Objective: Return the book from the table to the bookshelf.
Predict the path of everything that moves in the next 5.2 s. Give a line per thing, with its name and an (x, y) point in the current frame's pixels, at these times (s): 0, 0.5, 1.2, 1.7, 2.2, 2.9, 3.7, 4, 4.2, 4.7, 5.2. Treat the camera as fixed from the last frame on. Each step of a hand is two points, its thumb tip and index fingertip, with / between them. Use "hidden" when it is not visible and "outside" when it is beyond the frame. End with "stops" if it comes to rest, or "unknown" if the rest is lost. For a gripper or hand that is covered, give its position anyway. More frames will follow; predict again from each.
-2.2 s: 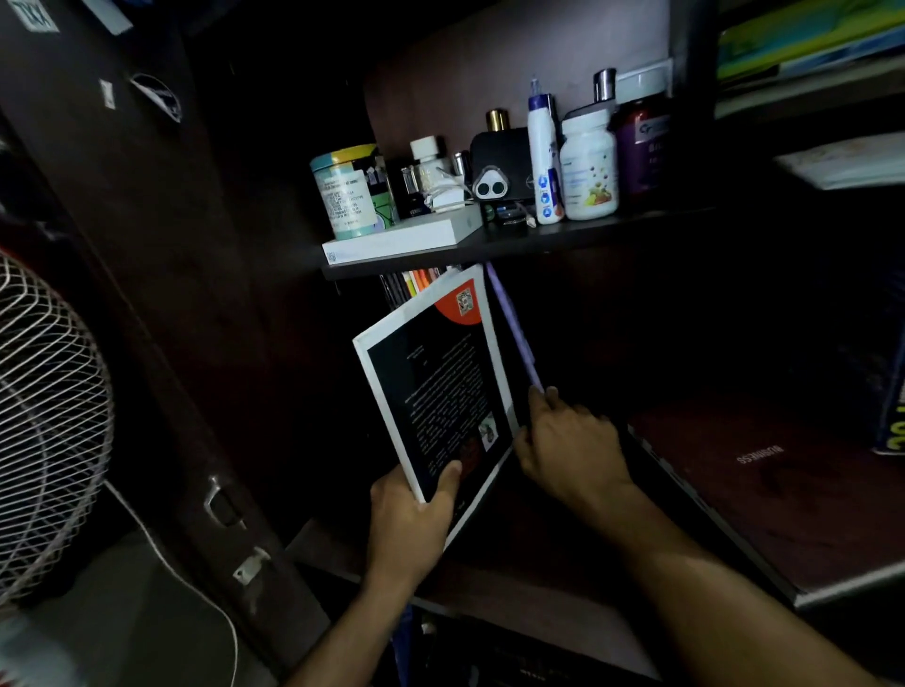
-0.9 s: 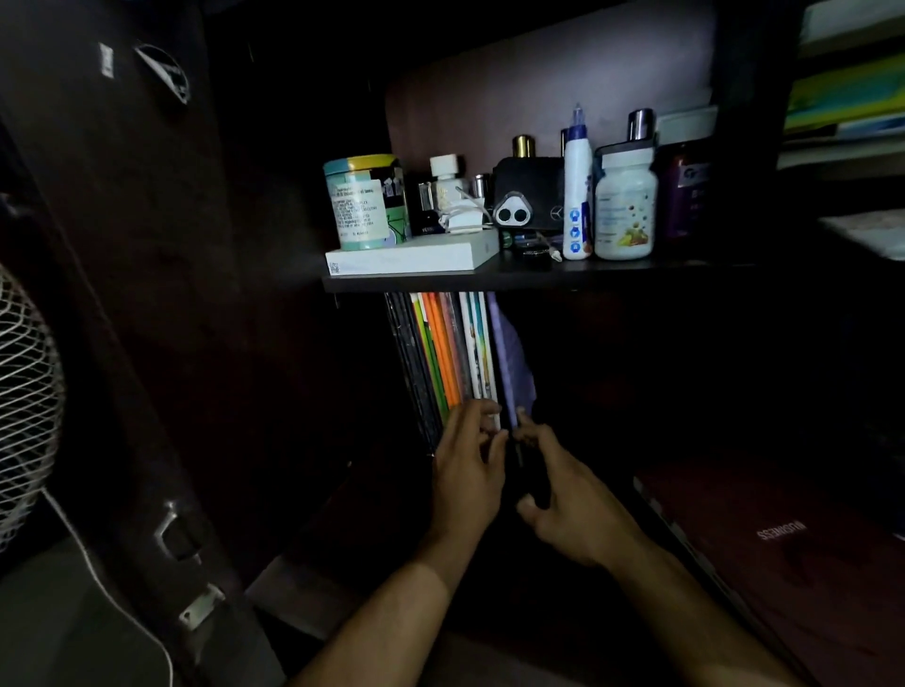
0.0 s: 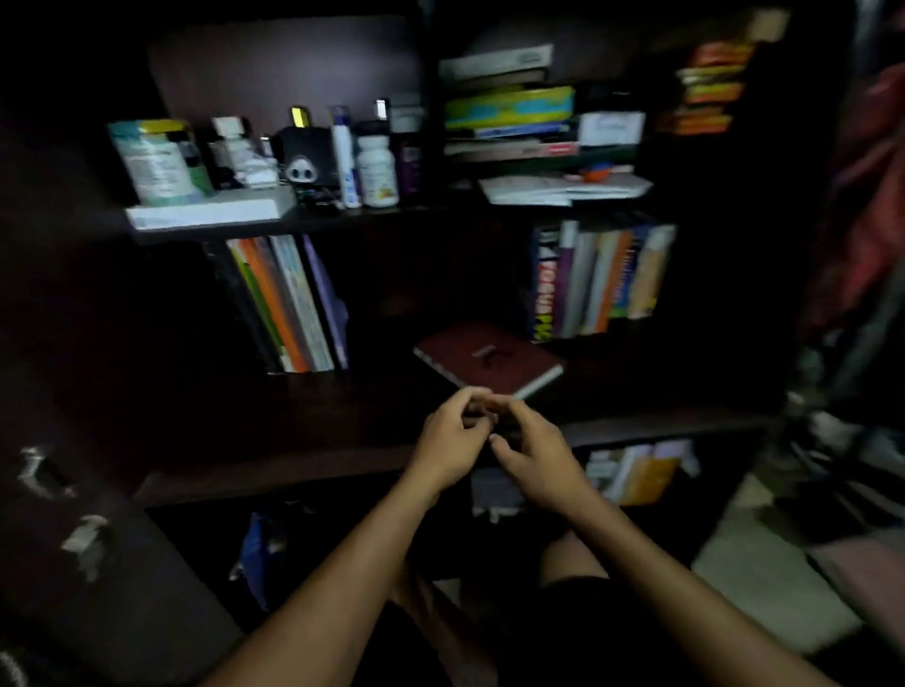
mauve hardcover book: hidden outside outside outside outside outside outside outside outside (426, 392) (393, 369)
book with green and navy covers: hidden hidden hidden hidden hidden hidden outside outside (877, 600) (434, 462) hidden
left hand: (488, 419)/(497, 400) outside outside outside outside outside outside outside (881, 505)/(839, 485) (411, 405)/(412, 403) (379, 386)/(355, 362)
right hand: (493, 441)/(478, 403) outside outside outside outside outside outside outside outside (470, 418)/(482, 376) (500, 362)/(549, 345)

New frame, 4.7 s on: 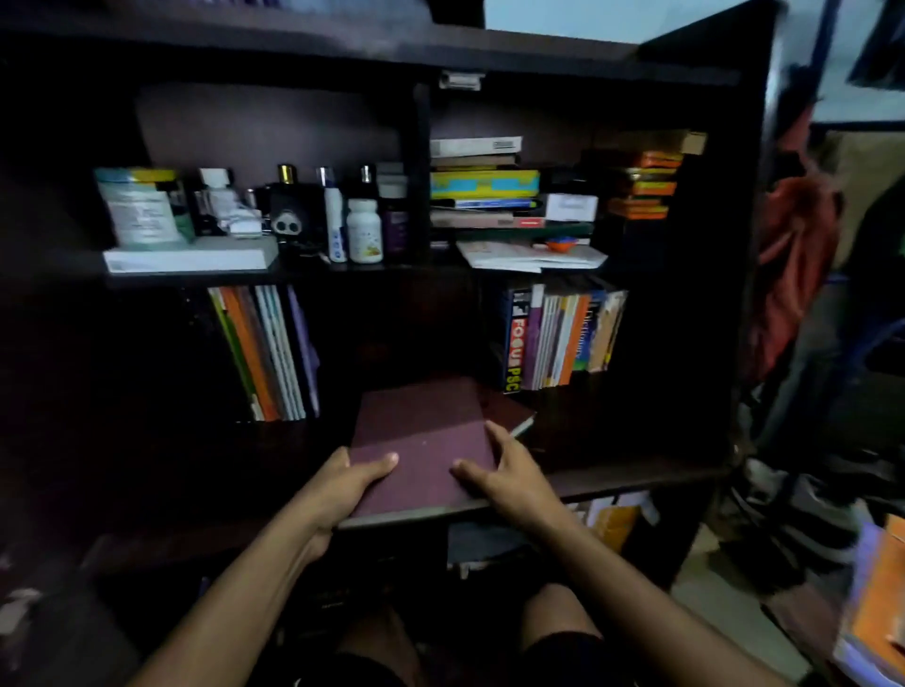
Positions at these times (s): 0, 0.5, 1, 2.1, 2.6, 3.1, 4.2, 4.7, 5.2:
dark maroon diary: (506, 415) (473, 419) (475, 390) (502, 337) (491, 336) stops
mauve hardcover book: (420, 448) (382, 424) (379, 426) (407, 425) (408, 425) (410, 419) (103, 431) (142, 377) (151, 336)
book with green and navy covers: (417, 517) hidden hidden hidden hidden hidden (390, 422) stops
left hand: (397, 459)/(396, 456) (360, 438)/(334, 413) (358, 441)/(332, 415) (366, 422)/(367, 400) (362, 419)/(364, 400) (368, 428)/(377, 399) (98, 473)/(35, 473) (150, 415)/(81, 412) (188, 370)/(126, 361)
right hand: (456, 472)/(467, 429) (477, 414)/(521, 397) (487, 385)/(506, 373) (463, 373)/(497, 347) (471, 395)/(478, 367) (451, 421)/(461, 416) (428, 439)/(412, 424) (428, 434)/(412, 409) (422, 420)/(417, 393)

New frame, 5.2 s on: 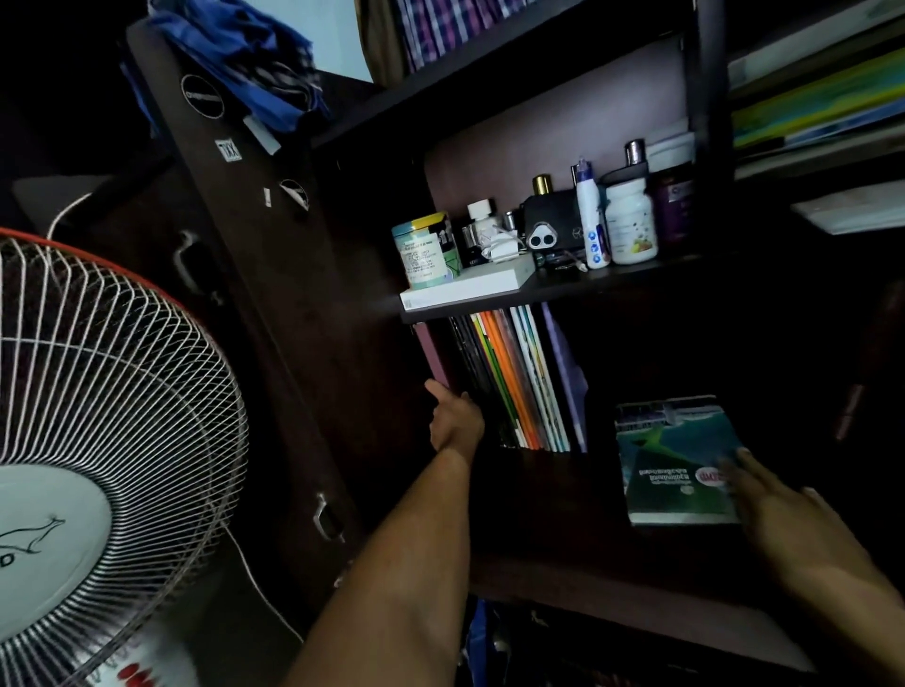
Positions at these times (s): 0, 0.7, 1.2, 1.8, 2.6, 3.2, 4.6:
thin purple notebook: (568, 375) (568, 375) (568, 375) (532, 375) (518, 356) (525, 360) (530, 379)
mauve hardcover book: (434, 361) (447, 388) (438, 374) (426, 366) (430, 382) stops
book with green and navy covers: (679, 462) (677, 462) (687, 468) (687, 468) (687, 468) (687, 468) (710, 468)
left hand: (463, 392)/(421, 383) (654, 492)/(621, 488) (473, 452)/(456, 424) (479, 449)/(441, 399) (504, 447)/(473, 387) (483, 424)/(460, 374) (670, 559)/(665, 484)
right hand: (734, 480)/(723, 437) (695, 522)/(711, 469) (686, 404)/(701, 379) (545, 331)/(539, 346) (526, 353)/(521, 355) (499, 397)/(527, 367) (674, 538)/(703, 489)

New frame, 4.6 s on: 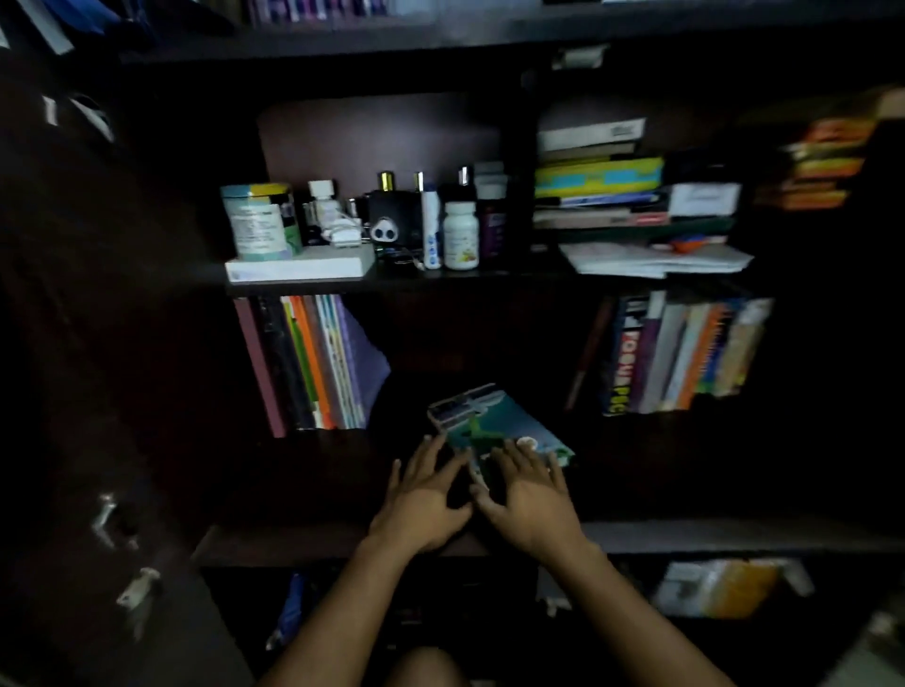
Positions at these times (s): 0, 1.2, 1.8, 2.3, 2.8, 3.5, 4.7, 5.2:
dark maroon diary: (588, 354) (588, 354) (588, 354) (568, 337) (562, 338) (584, 345) (581, 339) (575, 361)
book with green and navy covers: (498, 432) (622, 438) (625, 399) (641, 387) (611, 358) (604, 350) (599, 353) (597, 359)
left hand: (470, 502)/(470, 447) (610, 452)/(571, 407) (591, 422)/(581, 382) (565, 395)/(565, 360) (559, 393)/(564, 355) (582, 391)/(552, 351) (579, 418)/(581, 391) (897, 625)/outside
right hand: (476, 485)/(494, 447) (632, 447)/(657, 436) (620, 444)/(653, 428) (621, 436)/(661, 423) (585, 399)/(629, 372) (578, 421)/(590, 376) (577, 436)/(598, 392) (870, 660)/(875, 563)

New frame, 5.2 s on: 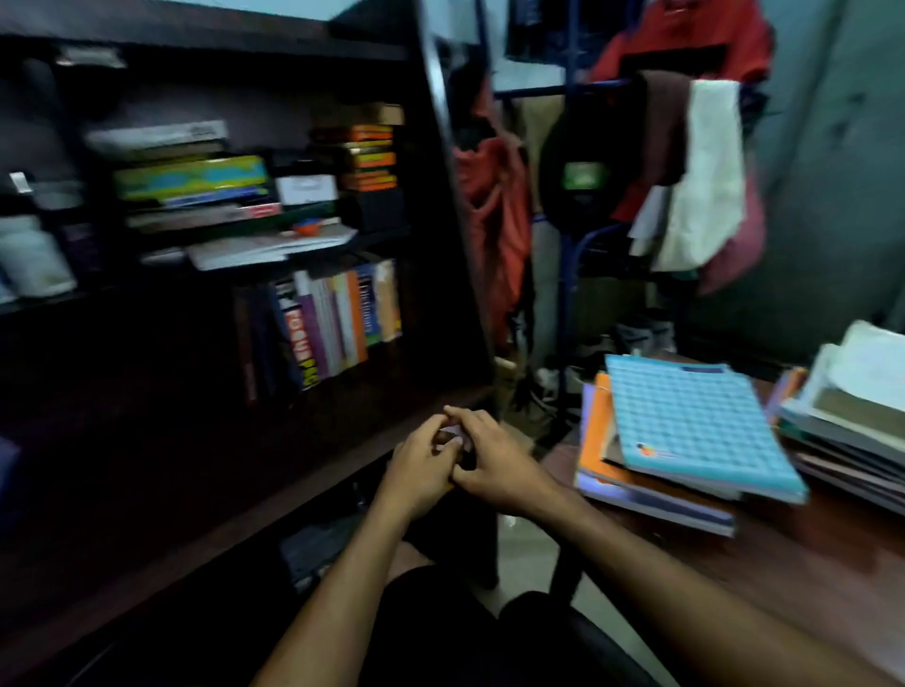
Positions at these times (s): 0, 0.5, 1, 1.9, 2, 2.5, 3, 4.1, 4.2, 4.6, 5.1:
blue checked notebook: (696, 422) (698, 415) (706, 415) outside (11, 572) outside outside outside stops
blue checked notebook: (707, 439) (700, 431) (703, 438) (104, 593) (120, 592) (175, 457) (158, 467) (142, 467) (139, 465) (144, 450) (122, 467)
left hand: (458, 438)/(465, 423) (670, 432)/(651, 423) (658, 446)/(625, 426) outside outside outside outside outside (29, 490)/(21, 497) (122, 485)/(73, 457) (96, 513)/(131, 468)
right hand: (452, 465)/(447, 409) (733, 441)/(749, 434) (736, 446)/(754, 396) (130, 488)/(136, 472) (166, 490)/(156, 487) (232, 448)/(236, 428) (211, 471)/(208, 457) (207, 451)/(200, 446) (205, 446)/(196, 438) (208, 438)/(195, 416) (202, 465)/(186, 449)

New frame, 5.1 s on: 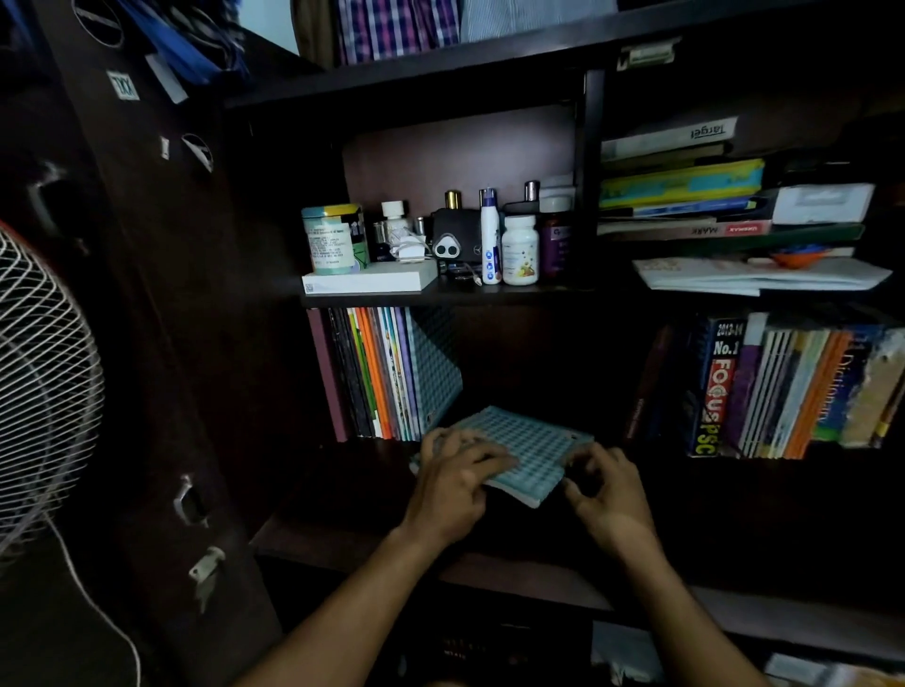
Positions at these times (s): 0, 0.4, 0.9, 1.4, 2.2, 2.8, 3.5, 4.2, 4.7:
blue checked notebook: (512, 450) (499, 412) (454, 388) (435, 373) (444, 366) stops
left hand: (483, 480)/(517, 456) (493, 387)/(462, 365) (448, 426)/(442, 416) (439, 432)/(421, 425) (432, 415)/(417, 428) (462, 418)/(385, 385) (597, 554)/(594, 502) unknown
right hand: (566, 485)/(561, 462) (532, 487)/(527, 462) (503, 520)/(512, 464) (512, 508)/(514, 471) (513, 512)/(514, 477) (512, 510)/(516, 472) (608, 552)/(615, 515) unknown

